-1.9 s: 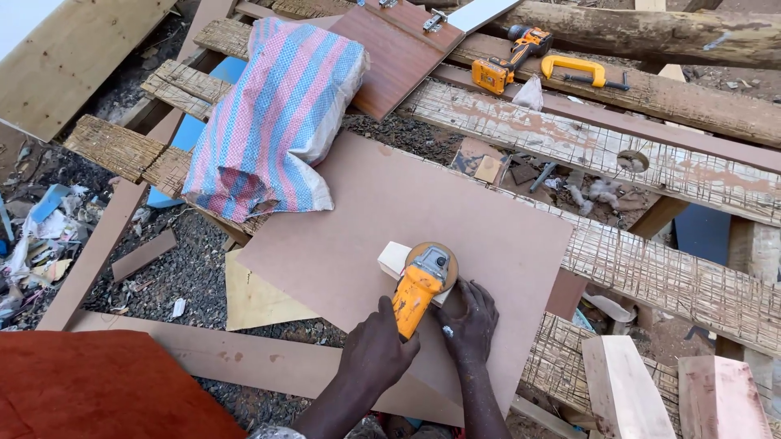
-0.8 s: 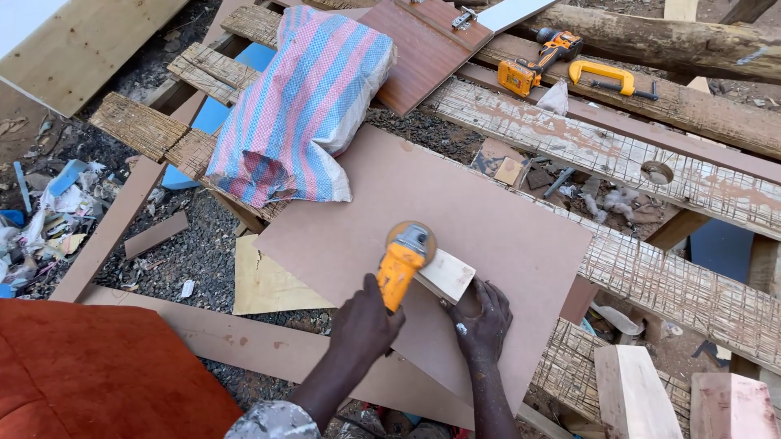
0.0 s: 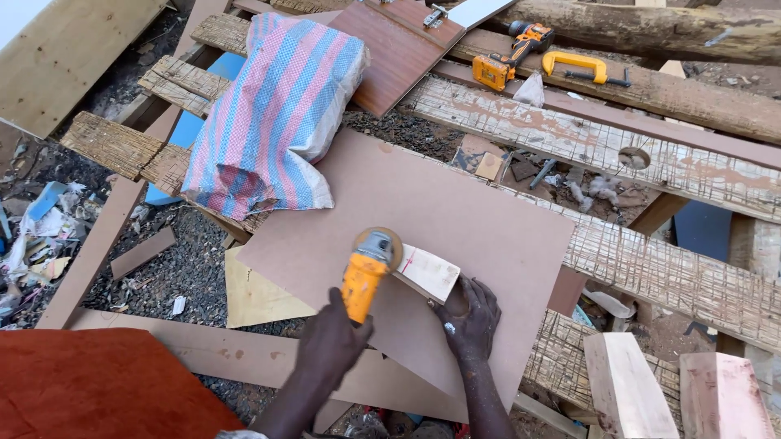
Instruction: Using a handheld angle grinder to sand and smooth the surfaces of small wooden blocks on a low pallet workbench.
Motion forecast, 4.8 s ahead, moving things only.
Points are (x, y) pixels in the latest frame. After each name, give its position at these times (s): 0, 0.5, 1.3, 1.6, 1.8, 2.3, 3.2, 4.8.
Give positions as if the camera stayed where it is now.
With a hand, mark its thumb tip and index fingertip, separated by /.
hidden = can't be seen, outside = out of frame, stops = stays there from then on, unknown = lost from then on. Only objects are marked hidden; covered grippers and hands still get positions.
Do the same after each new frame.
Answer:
orange angle grinder: (364, 279) (358, 271) (391, 304) (359, 276) (384, 282) (373, 254) (333, 302) (412, 299)
pale wooden block with red mark: (423, 272) (423, 270) (433, 275) (420, 272) (428, 274) (421, 268) (413, 280) (434, 288)
left hand: (366, 320)/(338, 306) (364, 310)/(336, 299) (392, 347)/(364, 327) (366, 315)/(337, 304) (388, 319)/(359, 303) (380, 293)/(352, 282) (347, 341)/(322, 326) (414, 346)/(389, 327)
right hand: (431, 304)/(461, 277) (433, 303)/(462, 277) (432, 306)/(458, 276) (429, 304)/(458, 273) (432, 304)/(459, 274) (432, 301)/(461, 275) (442, 294)/(447, 321) (432, 314)/(466, 280)

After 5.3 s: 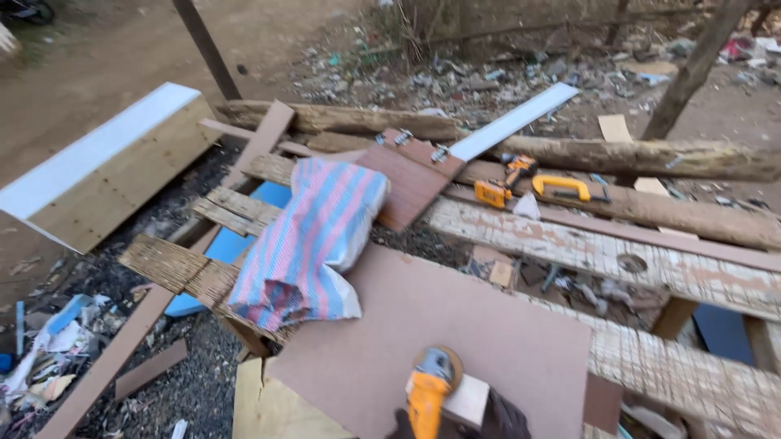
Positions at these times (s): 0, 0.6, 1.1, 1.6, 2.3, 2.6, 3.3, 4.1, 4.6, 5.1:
orange angle grinder: (417, 387) (396, 386) (414, 406) (431, 421) (376, 396) (358, 396) (434, 375) (384, 365) (409, 390) (481, 404)
pale wooden block with red mark: (461, 399) (446, 374) (454, 385) (421, 370) (440, 381) (446, 373) (466, 378) (459, 367) stops
right hand: (455, 419)/(484, 377) (452, 406)/(482, 369) (448, 415)/(481, 377) (457, 416)/(478, 376) (450, 418)/(480, 379) (469, 399)/(478, 394) (471, 413)/(511, 375) (472, 404)/(488, 389) (413, 400)/(392, 387) (484, 412)/(463, 397)

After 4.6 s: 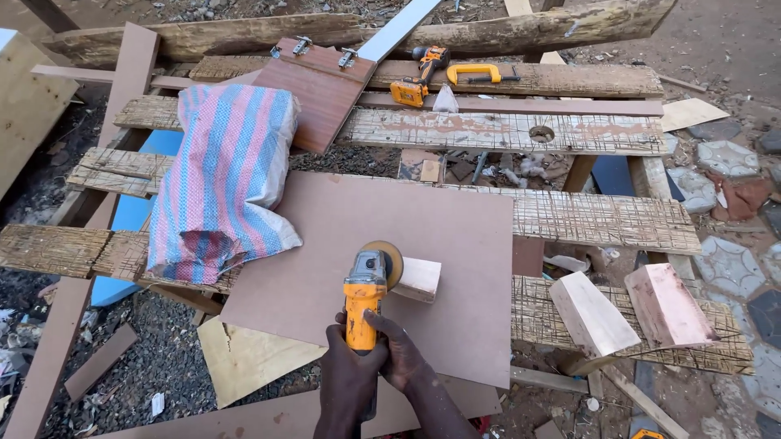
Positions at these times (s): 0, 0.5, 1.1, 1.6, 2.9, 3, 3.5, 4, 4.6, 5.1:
orange angle grinder: (362, 309) (431, 299) (512, 305) (469, 278) (450, 274) (446, 275) (464, 273) stops
pale wooden block with red mark: (414, 278) (414, 278) (414, 278) (414, 278) (414, 278) (414, 278) (411, 281) (440, 325) (553, 302) (545, 224)
pale tapered wooden block: (593, 315) (593, 315) (593, 315) (593, 315) (593, 315) (593, 315) (593, 315) (593, 315) (593, 315) (570, 264)
left hand: (387, 345)/(356, 334) (443, 339)/(410, 310) (484, 350)/(461, 327) (471, 324)/(446, 321) (452, 331)/(429, 326) (441, 319)/(422, 314) (406, 300)/(380, 287) (410, 305)/(423, 333) (541, 323)/(513, 301) (539, 244)/(501, 231)
right hand: (369, 316)/(348, 311) (434, 304)/(415, 298) (512, 311)/(495, 289) (462, 304)/(459, 297) (449, 303)/(460, 296) (447, 304)/(459, 297) (420, 317)/(441, 290) (441, 336)/(443, 317) (541, 354)/(554, 306) (553, 278)/(583, 266)

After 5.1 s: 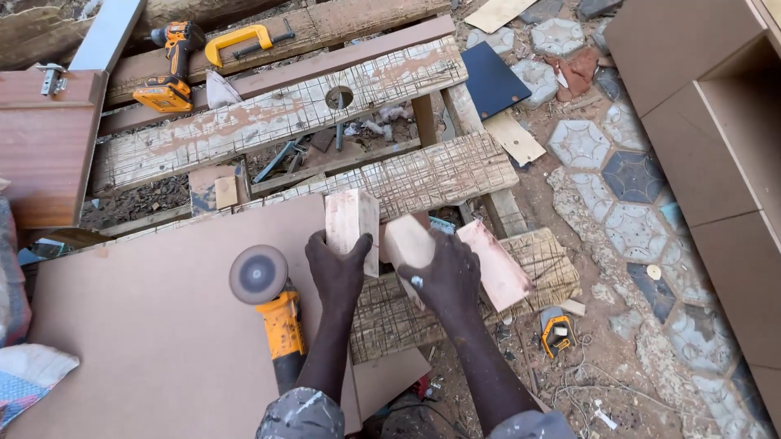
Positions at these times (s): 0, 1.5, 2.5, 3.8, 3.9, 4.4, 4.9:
pale wooden block with red mark: (351, 228) (395, 165) (386, 181) (398, 171) (395, 171) (371, 171) (404, 166)
pale tapered wooden block: (410, 246) (432, 154) (433, 156) (435, 153) stops
left hand: (371, 239)/(332, 234) (425, 203)/(372, 179) (383, 163)/(349, 178) (404, 182)/(365, 168) (392, 183)/(361, 164) (396, 181)/(349, 179) (392, 173)/(385, 182)
right hand: (401, 267)/(430, 236) (418, 192)/(454, 163) (428, 195)/(454, 153) (432, 192)/(456, 152) stops

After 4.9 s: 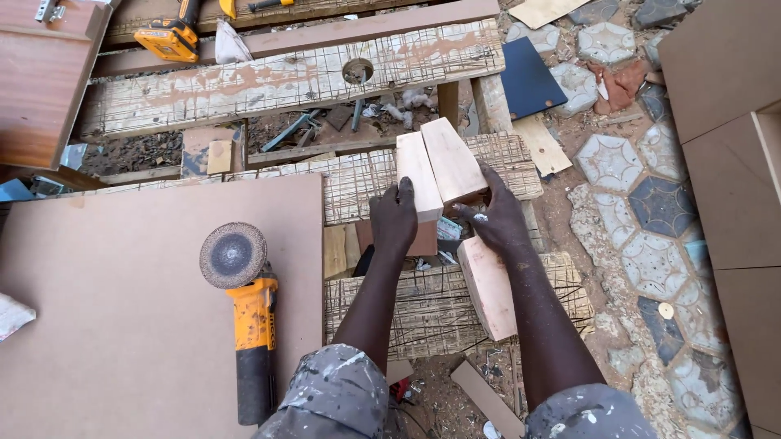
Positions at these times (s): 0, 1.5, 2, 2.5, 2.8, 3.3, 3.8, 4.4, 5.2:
pale tapered wooden block: (453, 160) (450, 183) stops
pinkish tapered wooden block: (488, 288) (521, 268) (540, 192) (466, 187) (446, 149) (466, 147) (475, 151) (474, 157) hidden
left hand: (404, 178)/(396, 184) (500, 297)/(473, 268) (545, 254)/(493, 199) (464, 277)/(422, 235) (431, 306)/(421, 282) (402, 317)/(397, 292) (394, 321)/(390, 297) (390, 327)/(386, 303) (51, 331)/(46, 314)
right hand: (445, 203)/(478, 164) (532, 289)/(528, 279) (530, 228)/(560, 212) (453, 214)/(506, 187) (442, 177)/(487, 137) (490, 143)/(497, 150) (504, 143)/(499, 148) (502, 150)/(497, 156) (110, 382)/(118, 346)

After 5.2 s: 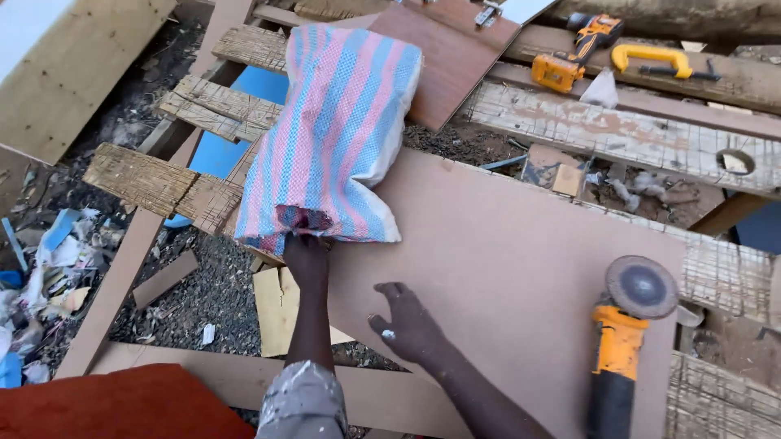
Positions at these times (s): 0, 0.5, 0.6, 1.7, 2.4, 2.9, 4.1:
orange angle grinder: (619, 344) (619, 344) (619, 344) (619, 344) (619, 344) (599, 373) outside
rough wooden block with saw marks: hidden hidden hidden (432, 321) (478, 319) (471, 324) (471, 324)
left hand: (309, 236)/(308, 220) (304, 229)/(278, 207) (307, 228)/(275, 207) (414, 329)/(404, 324) (487, 363)/(471, 346) (584, 397)/(564, 390) outside/(496, 427)
right hand: (376, 315)/(380, 284) (352, 316)/(350, 267) (351, 317)/(349, 268) (458, 387)/(481, 345) (535, 380)/(602, 360) (579, 427)/(576, 410) (521, 438)/(528, 413)

